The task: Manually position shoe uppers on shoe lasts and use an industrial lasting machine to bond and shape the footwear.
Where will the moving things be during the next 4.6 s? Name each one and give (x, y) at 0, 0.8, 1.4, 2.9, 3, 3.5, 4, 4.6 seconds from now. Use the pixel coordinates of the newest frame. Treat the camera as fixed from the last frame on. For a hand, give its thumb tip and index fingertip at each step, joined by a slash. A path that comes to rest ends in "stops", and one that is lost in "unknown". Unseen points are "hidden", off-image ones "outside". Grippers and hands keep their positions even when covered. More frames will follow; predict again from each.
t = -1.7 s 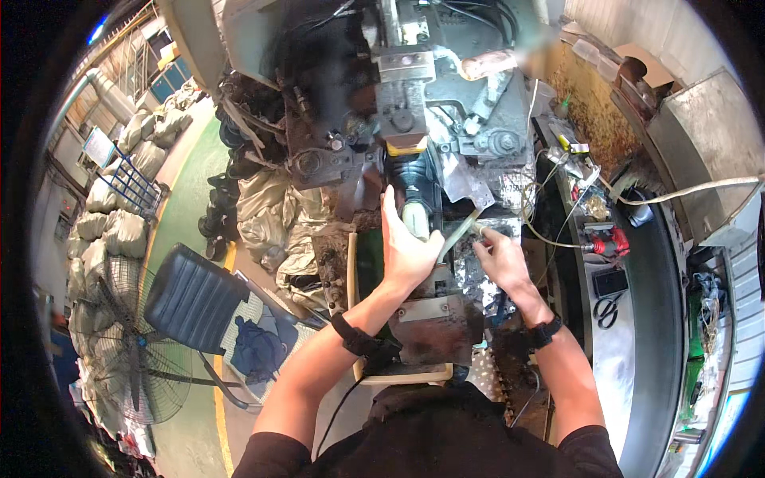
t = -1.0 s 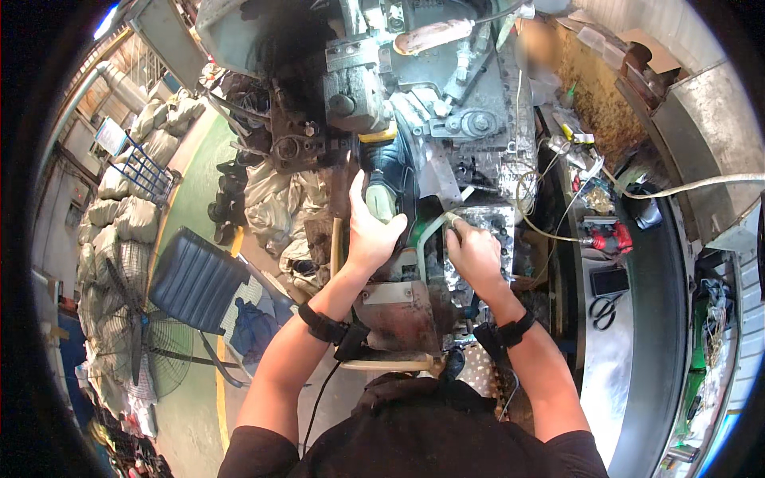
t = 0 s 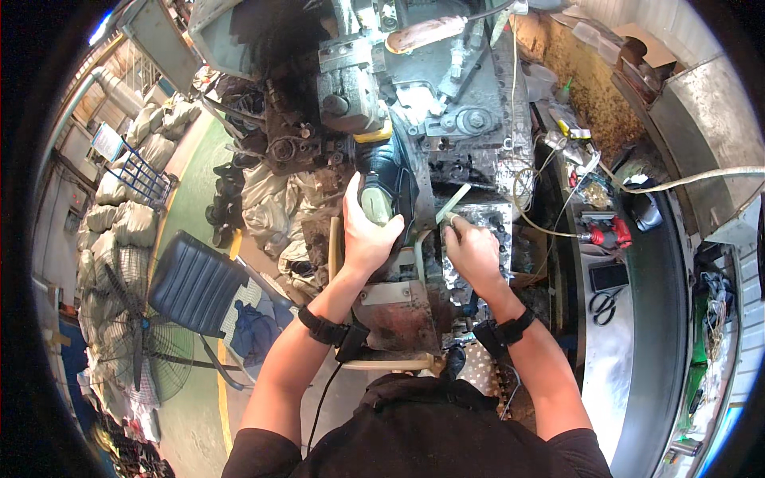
black leather shoe on a green last: (380, 183) (391, 193) (390, 191) (553, 381) (573, 392) (598, 427) outside outside
black leather shoe upper: (644, 208) (644, 208) (644, 208) (644, 208) (644, 208) (644, 208) (644, 208) (643, 263)
pale green shoe last with white insole: hidden hidden hidden (640, 196) (640, 196) (640, 196) (640, 196) (647, 214)
left hand: (396, 217)/(354, 175) (368, 212)/(365, 202) (383, 210)/(390, 208) (567, 395)/(608, 318) (610, 371)/(631, 335) (639, 399)/(644, 384) (604, 351)/(607, 341) (656, 282)/(655, 279)
right hand: (451, 229)/(453, 225) (468, 223)/(464, 214) (386, 252)/(440, 178) (586, 417)/(571, 392) (591, 418)/(579, 396) (614, 456)/(608, 441) (590, 477)/(591, 477) (612, 424)/(615, 422)

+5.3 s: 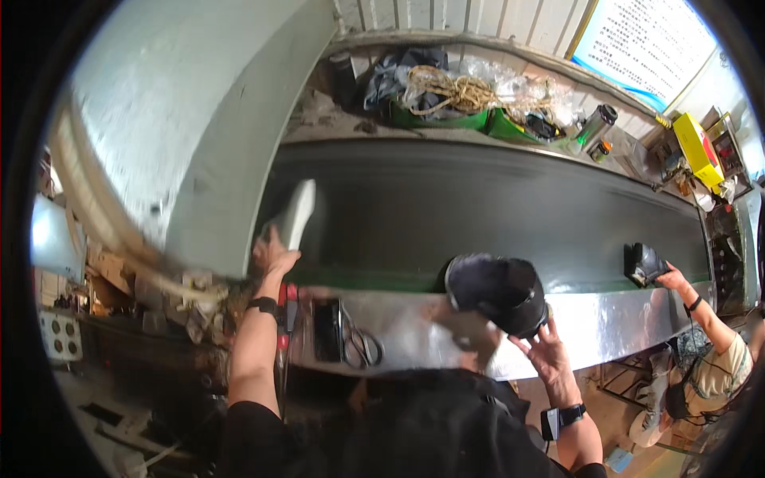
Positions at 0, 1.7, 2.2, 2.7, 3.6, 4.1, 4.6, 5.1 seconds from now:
black leather shoe upper: (497, 293) (495, 356) (467, 384) outside outside outside outside outside
pale green shoe last with white insole: (294, 217) (520, 388) (501, 429) outside outside outside outside outside
left hand: (298, 255)/(273, 224) (483, 317)/(452, 310) (425, 354)/(404, 344) outside outside outside outside outside
right hand: (543, 326)/(542, 304) (514, 400)/(535, 364) (500, 392)/(501, 349) outside outside outside outside (304, 407)/(288, 383)

